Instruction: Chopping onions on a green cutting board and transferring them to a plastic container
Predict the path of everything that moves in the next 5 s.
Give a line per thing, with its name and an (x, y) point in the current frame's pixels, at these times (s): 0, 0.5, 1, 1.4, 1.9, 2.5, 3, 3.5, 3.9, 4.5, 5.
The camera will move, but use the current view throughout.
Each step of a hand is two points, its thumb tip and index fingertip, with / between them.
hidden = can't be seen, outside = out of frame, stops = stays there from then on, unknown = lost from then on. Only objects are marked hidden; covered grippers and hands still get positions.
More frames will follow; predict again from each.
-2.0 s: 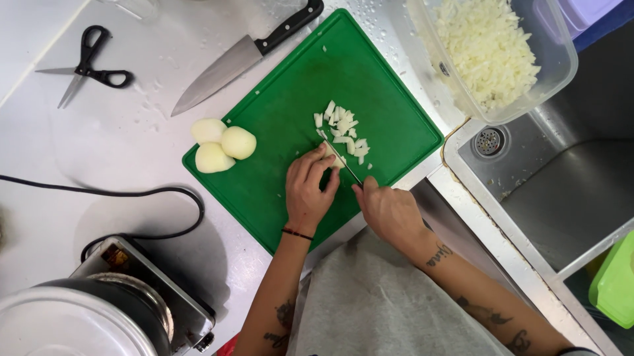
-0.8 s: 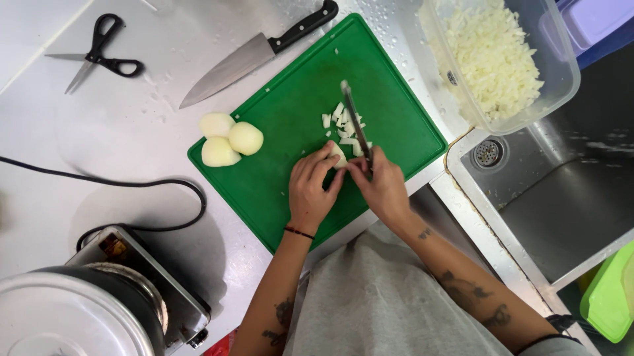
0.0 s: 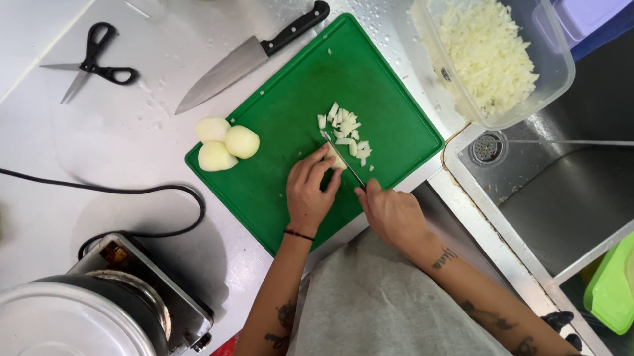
small paring knife: (355, 176) (355, 176) (389, 162) (391, 171) (371, 178) (351, 176) (355, 201) (357, 203) (358, 208) (349, 186) (347, 185)
cut onion pieces: (335, 157) (336, 157) (340, 158) (332, 161) (321, 166) stops
left hand: (340, 166)/(334, 157) (340, 165)/(334, 156) (356, 162)/(341, 139) (330, 167)/(320, 142) (332, 186)/(310, 154) (310, 179)/(303, 157) (318, 179)/(311, 155) (334, 179)/(319, 165) (335, 176)/(321, 170) stops
right hand: (358, 194)/(374, 197) (358, 198)/(374, 197) (392, 184)/(401, 187) (395, 190)/(404, 196) (376, 197)/(388, 197) (355, 196)/(369, 199) (360, 222)/(372, 234) (362, 224)/(374, 236) (361, 229)/(375, 239) (353, 204)/(368, 204) (351, 202)/(365, 202)

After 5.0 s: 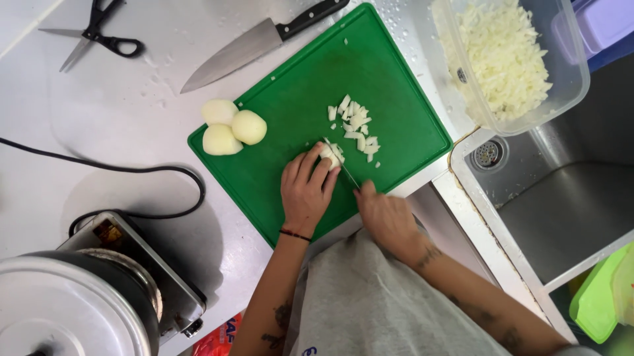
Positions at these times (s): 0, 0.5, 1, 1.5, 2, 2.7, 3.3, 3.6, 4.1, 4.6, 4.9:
small paring knife: (352, 179) (353, 180) (349, 175) (352, 179) (347, 178) (351, 191) (349, 177) (339, 177) (351, 186) (329, 169) (350, 195)
cut onion pieces: (332, 155) (331, 155) (328, 154) (330, 155) (329, 154) (330, 153) (320, 161) stops
left hand: (339, 166)/(329, 161) (336, 167)/(331, 160) (334, 167)/(330, 161) (335, 165)/(329, 160) (335, 167)/(330, 162) (334, 163)/(328, 160) (316, 177)/(305, 169) (319, 169)/(315, 160) (318, 168)/(306, 160) (316, 169)/(305, 169) (314, 166)/(304, 166)
right hand: (355, 197)/(369, 198) (353, 199)/(370, 200) (351, 195)/(368, 197) (353, 198)/(370, 199) (349, 198)/(367, 202) (354, 209)/(370, 213) (350, 200)/(368, 198) (342, 200)/(359, 200) (356, 209)/(373, 212) (331, 188)/(349, 190) (357, 218)/(377, 221)

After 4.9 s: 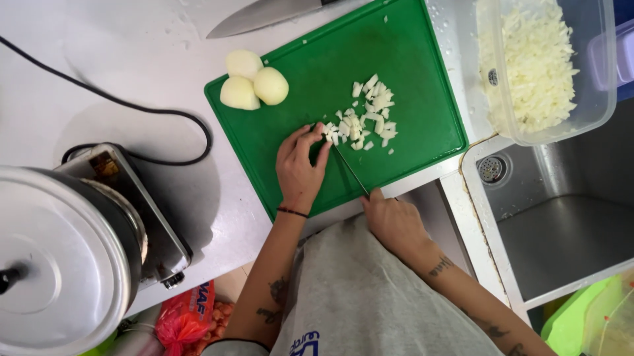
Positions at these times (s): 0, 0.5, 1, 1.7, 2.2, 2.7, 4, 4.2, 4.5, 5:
small paring knife: (357, 179) (370, 163) (375, 163) (371, 134) (380, 152) (361, 148) (368, 165) (357, 169) (346, 165) (350, 175)
cut onion pieces: (335, 133) (364, 119) stops
left hand: (329, 141)/(319, 138) (347, 134)/(348, 119) (354, 142)/(352, 119) (355, 119)/(354, 110) (338, 130)/(331, 112) (343, 128)/(340, 119) (332, 123)/(335, 118) (301, 141)/(311, 124) (322, 147)/(320, 137) (317, 138)/(317, 133)
right hand: (359, 202)/(378, 209) (372, 188)/(388, 192) (378, 189)/(393, 193) (370, 152)/(385, 160) (383, 176)/(401, 182) (364, 171)/(380, 178) (369, 188)/(388, 195) (361, 193)/(380, 196) (349, 188)/(366, 192) (354, 199)/(371, 202)

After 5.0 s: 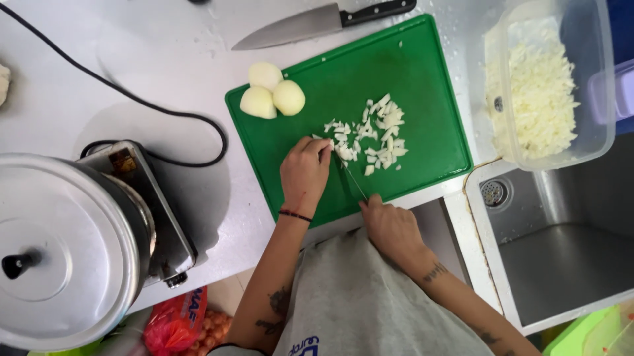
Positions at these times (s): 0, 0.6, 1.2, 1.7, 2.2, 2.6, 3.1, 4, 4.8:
small paring knife: (357, 186) (350, 156) (358, 172) (362, 183) (377, 169) (389, 171) (451, 68) (461, 65) (461, 65)
large chef's knife: (329, 21) (329, 21) (329, 21) (329, 21) (329, 21) (329, 21) (329, 21) (441, 79) (438, 141)
left hand: (329, 148)/(329, 144) (340, 150)/(334, 130) (343, 166)/(338, 150) (334, 151)/(325, 132) (353, 173)/(379, 156) (358, 173)/(388, 159) (287, 209)/(294, 182) (351, 143)/(338, 117) (342, 97)/(356, 79)
right hand: (359, 209)/(376, 214) (352, 175)/(367, 182) (360, 192)/(375, 200) (362, 204)/(379, 207) (378, 185)/(375, 207) (402, 188)/(407, 190) (431, 83)/(431, 56) (456, 119)/(463, 100) (450, 183)/(456, 159)

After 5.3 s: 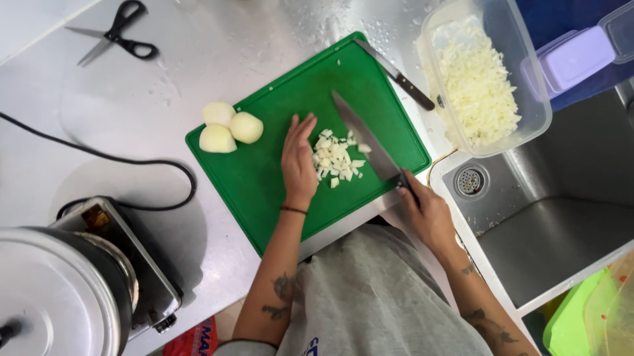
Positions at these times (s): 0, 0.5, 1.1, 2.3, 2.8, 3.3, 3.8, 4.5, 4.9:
large chef's knife: (381, 158) (358, 174) (361, 148) (565, 208) (407, 163) (355, 197) (391, 179) (534, 171) (370, 126)
cut onion pieces: (336, 157) (344, 163) (352, 142) hidden hidden hidden hidden hidden hidden
left hand: (301, 142)/(316, 119) (324, 151)/(338, 127) (316, 129)/(341, 98) (447, 121)/(470, 88) (279, 121)/(297, 106) (329, 176)/(322, 147) (366, 144)/(355, 104) (252, 144)/(250, 125) (188, 199)/(180, 195)
right hand: (400, 191)/(402, 169) (374, 208)/(375, 184) (382, 189)/(383, 166) (566, 265)/(571, 237) (430, 193)/(428, 172) (389, 222)/(380, 201) (416, 218)/(412, 195) (528, 203)/(546, 185) (393, 169)/(400, 145)

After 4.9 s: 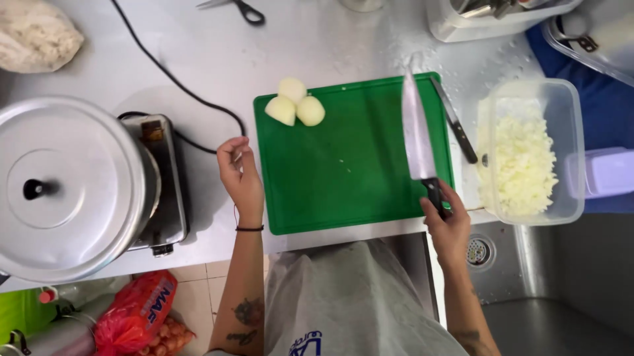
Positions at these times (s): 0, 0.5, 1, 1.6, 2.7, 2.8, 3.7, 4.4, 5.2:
small paring knife: (453, 120) (453, 120) (454, 119) (454, 167) (412, 207) (413, 207) (416, 215) (408, 224) (399, 206)
large chef's knife: (422, 153) (381, 91) (379, 61) stops
peeled onion half: (310, 111) (310, 111) (320, 120) (388, 154) (396, 180) stops
left hand: (245, 148)/(241, 142) (292, 144)/(287, 121) (314, 114)/(322, 111) (384, 164)/(403, 147) (394, 191)/(402, 185) (394, 191)/(401, 185) stops
right hand: (426, 200)/(440, 182) (402, 118)/(406, 97) (454, 147)/(459, 126) (451, 191)/(459, 172) (414, 223)/(422, 229) (415, 224)/(423, 230) (418, 232)/(426, 241) (411, 243)/(419, 253) (400, 221)/(409, 229)

